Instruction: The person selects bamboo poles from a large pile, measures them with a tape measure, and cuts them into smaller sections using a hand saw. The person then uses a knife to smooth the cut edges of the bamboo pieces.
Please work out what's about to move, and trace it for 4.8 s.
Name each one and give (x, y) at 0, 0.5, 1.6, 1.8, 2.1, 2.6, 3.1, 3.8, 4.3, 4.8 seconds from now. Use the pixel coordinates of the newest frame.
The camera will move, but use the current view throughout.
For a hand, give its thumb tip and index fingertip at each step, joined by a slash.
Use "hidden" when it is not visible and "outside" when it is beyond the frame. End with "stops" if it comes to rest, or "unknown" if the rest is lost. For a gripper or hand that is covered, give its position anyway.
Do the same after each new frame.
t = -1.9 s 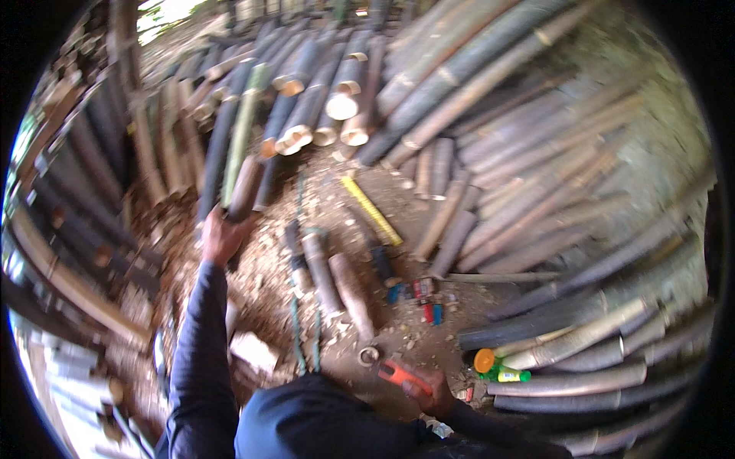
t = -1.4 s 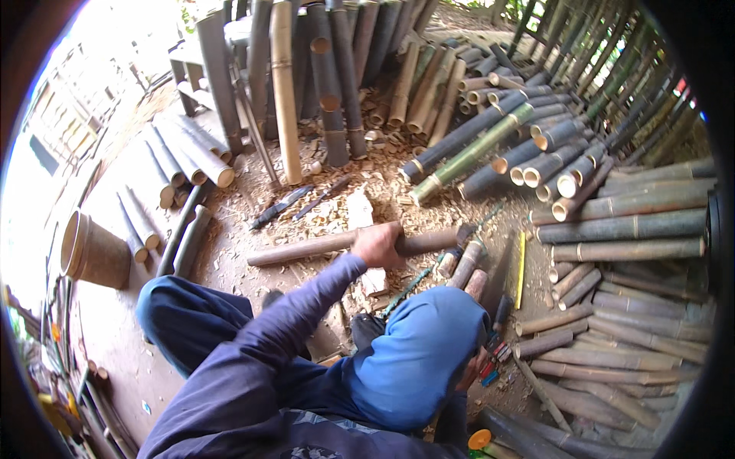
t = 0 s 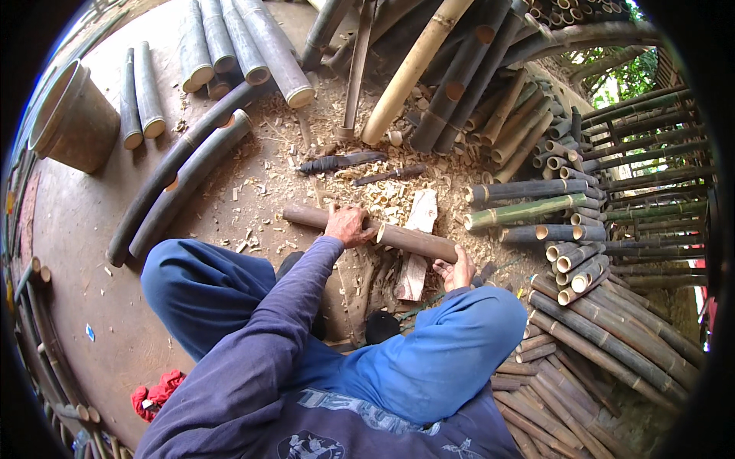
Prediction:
hand saw with orange handle: hidden (497, 312) (457, 351) (464, 351) (516, 369) (469, 291) (462, 271) (475, 245) (469, 246) (464, 256)
brown bamboo pole with a node: (333, 220) (371, 226) (446, 246) (447, 237) (451, 245) (459, 249) (463, 247) (470, 245) (468, 242) (460, 237)
short brown bamboo tube: (416, 242) (484, 258) (501, 292) stops
left hand: (372, 232)/(364, 219) (366, 228)/(350, 213) (443, 250)/(432, 232) (434, 245)/(423, 229) (437, 247)/(425, 232) (441, 248)/(429, 234) (439, 245)/(429, 233) stops
right hand: (458, 245)/(455, 246) (494, 295)/(485, 290) (417, 380)/(431, 376) (428, 393)/(437, 392) (461, 408)/(460, 405) (460, 352)/(470, 333) (455, 328)/(457, 312) (465, 296)/(467, 286) (462, 297)/(471, 284) (460, 307)/(469, 293)

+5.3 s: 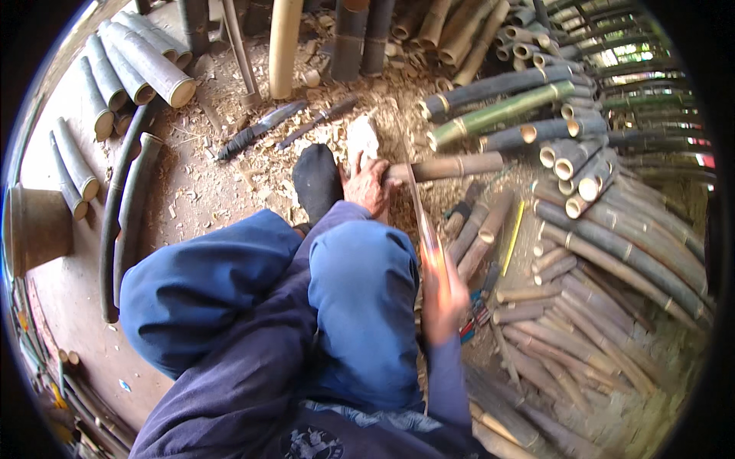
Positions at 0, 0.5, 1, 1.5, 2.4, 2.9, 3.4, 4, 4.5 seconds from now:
hand saw with orange handle: (419, 212) (431, 217) (463, 257) (467, 245) (438, 208) (440, 208) (440, 262) (411, 230) (410, 236)
brown bamboo pole with a node: (436, 169) (447, 165) (455, 162) (456, 163) (459, 169) (462, 166) (512, 89) (359, 150) (333, 142)
short smooth brown bamboo section: hidden hidden hidden hidden hidden hidden (355, 175) (355, 175) (379, 164)
left hand: (400, 180)/(389, 160) (416, 161)/(408, 142) (439, 177)/(434, 167) (434, 178)/(432, 168) (432, 183)/(430, 167) (441, 179)/(435, 165) (472, 103)/(486, 73) (346, 177)/(347, 137) (365, 184)/(355, 158)
right hand: (436, 274)/(442, 252) (432, 263)/(444, 241) (427, 328)/(446, 301) (434, 326)/(444, 301) (413, 271)/(430, 248) (415, 257)/(428, 236) (412, 331)/(427, 310) (381, 297)/(385, 282) (378, 289)/(379, 278)

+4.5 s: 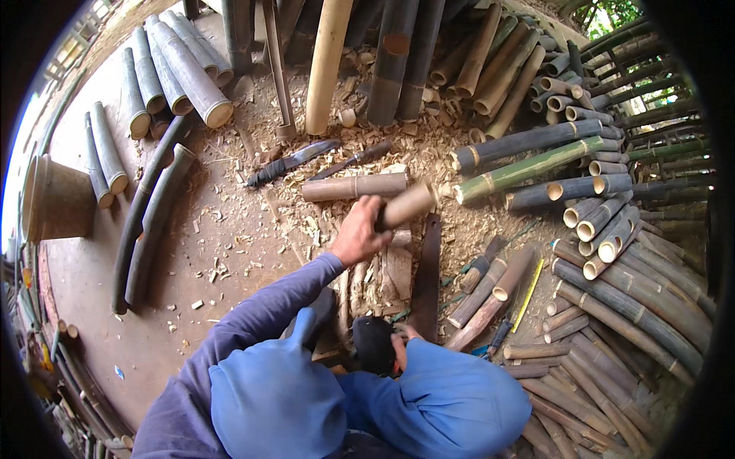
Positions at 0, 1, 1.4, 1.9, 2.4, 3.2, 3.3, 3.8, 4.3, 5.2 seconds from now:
hand saw with orange handle: (426, 281) (426, 281) (426, 281) (448, 280) (446, 274) (528, 409) (539, 415) (536, 359) (546, 349) (546, 349)
brown bamboo pole with a node: (355, 186) (392, 233) (385, 234) (395, 232) (391, 230) (470, 247) stops
short smooth brown bamboo section: (399, 210) (378, 206) (382, 209) (379, 208) (373, 204) (481, 239) stops
knife with dark wrapped handle: (501, 333) (501, 333) (501, 333) (501, 333) (501, 333) (501, 333) (501, 333) (501, 333) (501, 333) (524, 335)
left hand: (382, 231)/(375, 204) (375, 223)/(374, 191) (380, 230)/(378, 198) (379, 229)/(375, 196) (374, 229)/(367, 194) (443, 251)/(443, 196) (420, 256)/(422, 226) (333, 333)/(342, 317) (379, 187)/(408, 183) (243, 316)/(244, 287)
right hand: (385, 332)/(388, 321) (385, 333)/(385, 326) (387, 334)/(388, 329) (389, 342)/(389, 338) (424, 358)/(419, 353) (464, 413)/(458, 410) (475, 413)/(472, 409) (511, 376)/(507, 378) (475, 323)/(480, 320) (524, 339)/(524, 332)

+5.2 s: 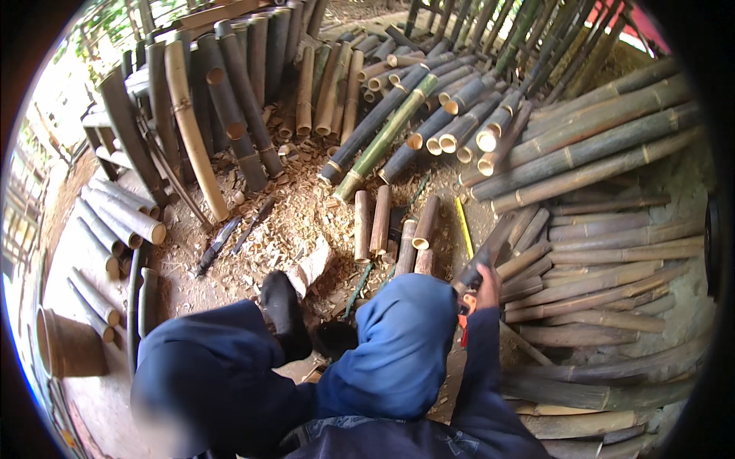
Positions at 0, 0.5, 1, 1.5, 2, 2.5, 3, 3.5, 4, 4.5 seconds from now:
brown bamboo pole with a node: (362, 225) (362, 225) (362, 225) (352, 231) (277, 257) (278, 264) stops
knife with dark wrapped handle: (482, 264) (607, 354) (395, 248) (387, 263) (348, 266) (322, 265) (312, 257) (329, 262) (321, 272) (316, 256)
left hand: (241, 373)/(234, 352) (266, 357)/(263, 338) (257, 372)/(255, 359) (290, 259)/(289, 250) (270, 244)/(267, 247) (271, 256)/(268, 257) (275, 264)/(268, 257) (282, 264)/(271, 257) (272, 267)/(263, 259) (273, 265)/(265, 261)
right hand: (485, 267)/(483, 263) (601, 357)/(603, 339) (375, 268)/(384, 272) (364, 268)/(372, 276) (337, 297)/(346, 277) (328, 293)/(339, 286) (323, 292)/(334, 286) (327, 292)/(338, 284) (332, 300)/(343, 293) (327, 289)/(337, 282)

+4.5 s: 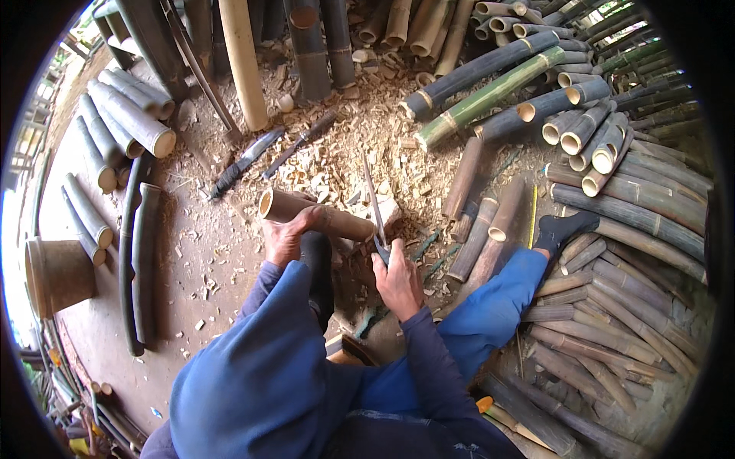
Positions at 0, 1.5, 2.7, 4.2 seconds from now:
knife with dark wrapped handle: (376, 212) (372, 219) (375, 219) (375, 228)

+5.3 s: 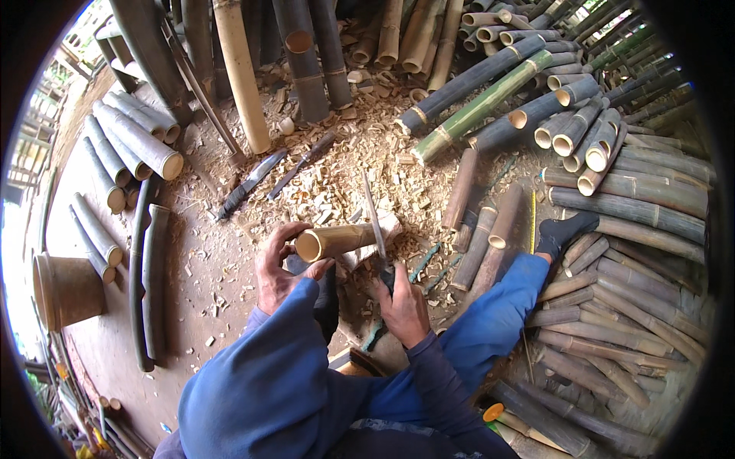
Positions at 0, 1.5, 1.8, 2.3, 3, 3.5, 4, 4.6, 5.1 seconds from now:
brown bamboo pole with a node: (339, 240) (355, 249) (334, 237) (325, 232) (322, 232) (328, 231) (320, 227) (318, 237) (319, 237)
knife with dark wrapped handle: (377, 229) (381, 260) (406, 226) (377, 236) (389, 217) (380, 235) (384, 237) (375, 212) (394, 215)
left hand: (330, 259)/(308, 228) (335, 271)/(327, 239) (321, 247)/(299, 207) (315, 221)/(308, 211) (306, 221)/(299, 216) (323, 227)/(314, 217) (305, 225)/(298, 212) (308, 240)/(300, 219) (306, 227)/(294, 217)
right hand: (379, 279)/(393, 268) (383, 274)/(395, 268) (400, 273)/(414, 266) (383, 265)/(395, 261) (378, 268)/(393, 264) (382, 271)/(395, 266) (384, 267)/(398, 265) (376, 266)/(390, 261) (381, 267)/(397, 264)

